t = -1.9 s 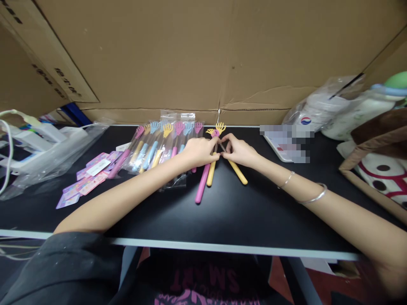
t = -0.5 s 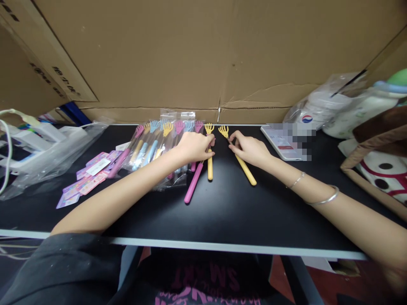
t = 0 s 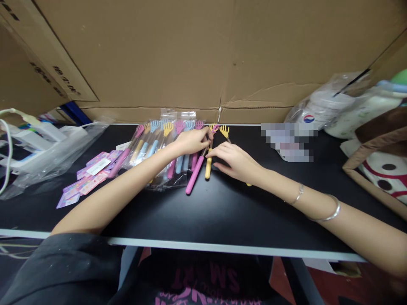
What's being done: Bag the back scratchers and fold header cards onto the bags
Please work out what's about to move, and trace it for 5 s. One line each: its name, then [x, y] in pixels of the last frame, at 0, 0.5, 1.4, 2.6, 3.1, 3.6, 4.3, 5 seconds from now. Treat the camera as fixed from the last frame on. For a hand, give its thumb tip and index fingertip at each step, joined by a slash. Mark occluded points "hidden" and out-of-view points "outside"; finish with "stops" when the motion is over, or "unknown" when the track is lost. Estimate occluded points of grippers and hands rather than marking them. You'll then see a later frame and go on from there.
yellow back scratcher: [210, 153] [216, 153] stops
clear plastic bag: hidden hidden hidden hidden hidden [108, 137] [205, 138] [211, 134]
stack of clear plastic bags: [60, 158] [60, 158] [60, 158] hidden [103, 158] [91, 159] stops
right hand: [214, 163]/[207, 160] [223, 176]/[208, 166] [226, 180]/[209, 165] [237, 144]/[237, 145] [237, 143]/[238, 145] [240, 142]/[240, 145] [233, 143]/[225, 142] [245, 130]/[241, 132]

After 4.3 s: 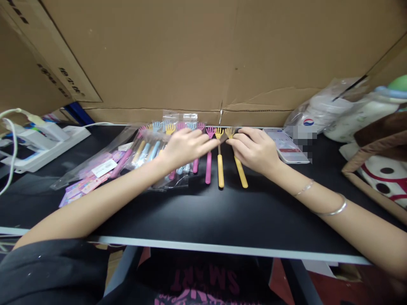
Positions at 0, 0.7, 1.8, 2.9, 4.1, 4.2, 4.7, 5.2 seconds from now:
clear plastic bag: [207, 140] [212, 136] [218, 142] [218, 154] [211, 149] [209, 150] [208, 149] [200, 147]
left hand: [208, 140]/[215, 143] [201, 139]/[201, 134] [211, 142]/[210, 143] [205, 136]/[216, 133] [206, 161]/[209, 140] [208, 160]/[212, 143] [210, 158]/[213, 146] [207, 150]/[209, 143]
right hand: [234, 145]/[226, 144] [245, 132]/[241, 134] [224, 152]/[223, 137] [223, 160]/[222, 161] [225, 150]/[227, 141] [223, 152]/[226, 143] [223, 150]/[227, 143] [233, 145]/[236, 138]

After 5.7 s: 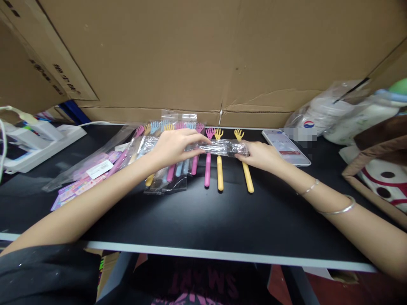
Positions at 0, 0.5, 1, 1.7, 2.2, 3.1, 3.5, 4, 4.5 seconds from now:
yellow back scratcher: [244, 160] [258, 155] [256, 146] [248, 147] [250, 150] [235, 151] [229, 153] [227, 152] [225, 153]
clear plastic bag: [194, 147] [192, 140] [188, 137] [182, 145] [178, 147] [182, 150] stops
left hand: [205, 149]/[207, 143] [200, 144]/[204, 135] [196, 143]/[198, 133] [200, 151]/[204, 138] [198, 153]/[203, 139] [201, 158]/[208, 140] [199, 155]/[208, 145] [197, 158]/[206, 147] [192, 153]/[202, 147]
right hand: [237, 155]/[238, 150] [249, 150]/[242, 144] [260, 149]/[250, 148] [249, 152]/[241, 149] [252, 154]/[246, 152] [239, 156]/[234, 150] [235, 158]/[233, 150] [231, 158]/[236, 146] [244, 163]/[244, 158]

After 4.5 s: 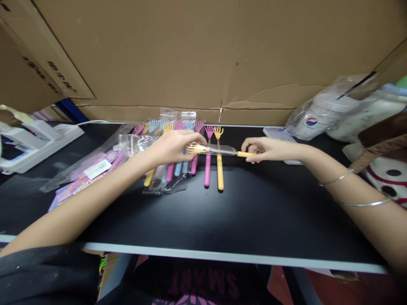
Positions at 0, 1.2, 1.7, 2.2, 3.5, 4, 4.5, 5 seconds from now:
yellow back scratcher: [226, 152] [219, 150] [219, 147] [216, 148] [222, 151] [221, 152] [222, 149] [224, 147]
clear plastic bag: [184, 147] [193, 148] [195, 146] [203, 147] [213, 151] [215, 151] [217, 147] [218, 146]
left hand: [191, 152]/[202, 146] [196, 156]/[200, 137] [195, 148]/[198, 140] [201, 150]/[208, 143] [197, 153]/[202, 146] [194, 158]/[202, 144] [191, 155]/[196, 139] [188, 153]/[194, 138]
right hand: [245, 162]/[244, 156] [239, 153]/[241, 154] [239, 150]/[241, 151] [233, 155]/[234, 146] [237, 155]/[242, 155] [237, 153]/[247, 155] [242, 151]/[249, 151] [244, 148]/[249, 147]

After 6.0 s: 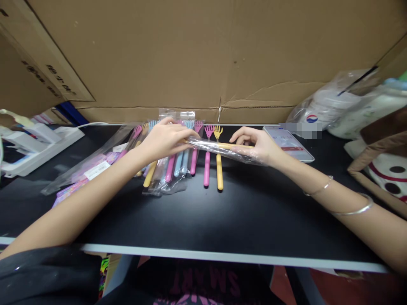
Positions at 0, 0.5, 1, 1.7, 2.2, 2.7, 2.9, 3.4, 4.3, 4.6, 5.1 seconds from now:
yellow back scratcher: [213, 145] [205, 142] [202, 157] [204, 158] [232, 145] [230, 154] [232, 155] [235, 156] [234, 156] [232, 156] [232, 153]
clear plastic bag: [210, 144] [203, 141] [199, 152] [202, 155] [232, 143] [231, 151] [233, 152] [235, 153] [235, 153] [233, 153] [232, 151]
left hand: [193, 144]/[194, 139] [185, 130]/[184, 130] [187, 130]/[186, 133] [190, 139]/[199, 134] [211, 152]/[219, 139] [232, 186]/[230, 170] [231, 185]/[230, 177] [231, 191]/[229, 185] [228, 190]/[227, 187] [229, 191]/[227, 184] [226, 177]/[222, 178]
right hand: [228, 149]/[232, 144] [223, 158]/[219, 149] [223, 157]/[211, 153] [212, 172]/[204, 149] [232, 167]/[230, 147] [233, 170]/[231, 158] [234, 169]/[235, 158] [237, 188]/[233, 167] [251, 186]/[243, 180] [244, 197]/[242, 195] [242, 177]/[244, 180]

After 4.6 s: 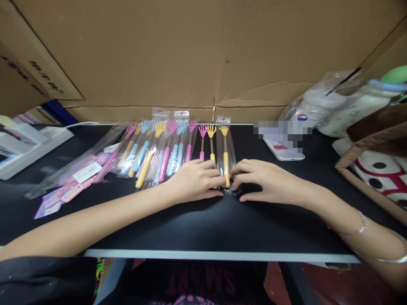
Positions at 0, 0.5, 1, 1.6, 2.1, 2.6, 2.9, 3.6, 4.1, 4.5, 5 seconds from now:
yellow back scratcher: [226, 155] [225, 152] [225, 152] [222, 153] [221, 153] [221, 153] [219, 153] [219, 152] [223, 150] [220, 144] [212, 134]
clear plastic bag: [226, 152] [226, 149] [225, 148] [224, 149] [224, 148] [223, 148] [223, 148] [223, 148] [225, 146] [222, 139] [213, 129]
left hand: [223, 189]/[220, 183] [219, 175]/[216, 177] [224, 181]/[220, 176] [220, 172]/[221, 171] [221, 167]/[220, 166] [220, 172]/[220, 168] [213, 175]/[221, 168] [215, 179]/[222, 166] [219, 179]/[224, 165] [220, 163]/[223, 156] [205, 158]/[205, 150]
right hand: [238, 195]/[236, 193] [235, 175]/[238, 178] [232, 171]/[236, 175] [230, 169]/[236, 169] [227, 168]/[234, 164] [229, 169]/[224, 169] [233, 177]/[222, 170] [231, 182]/[222, 169] [233, 164]/[229, 168] [233, 150]/[232, 149] [204, 141]/[202, 143]

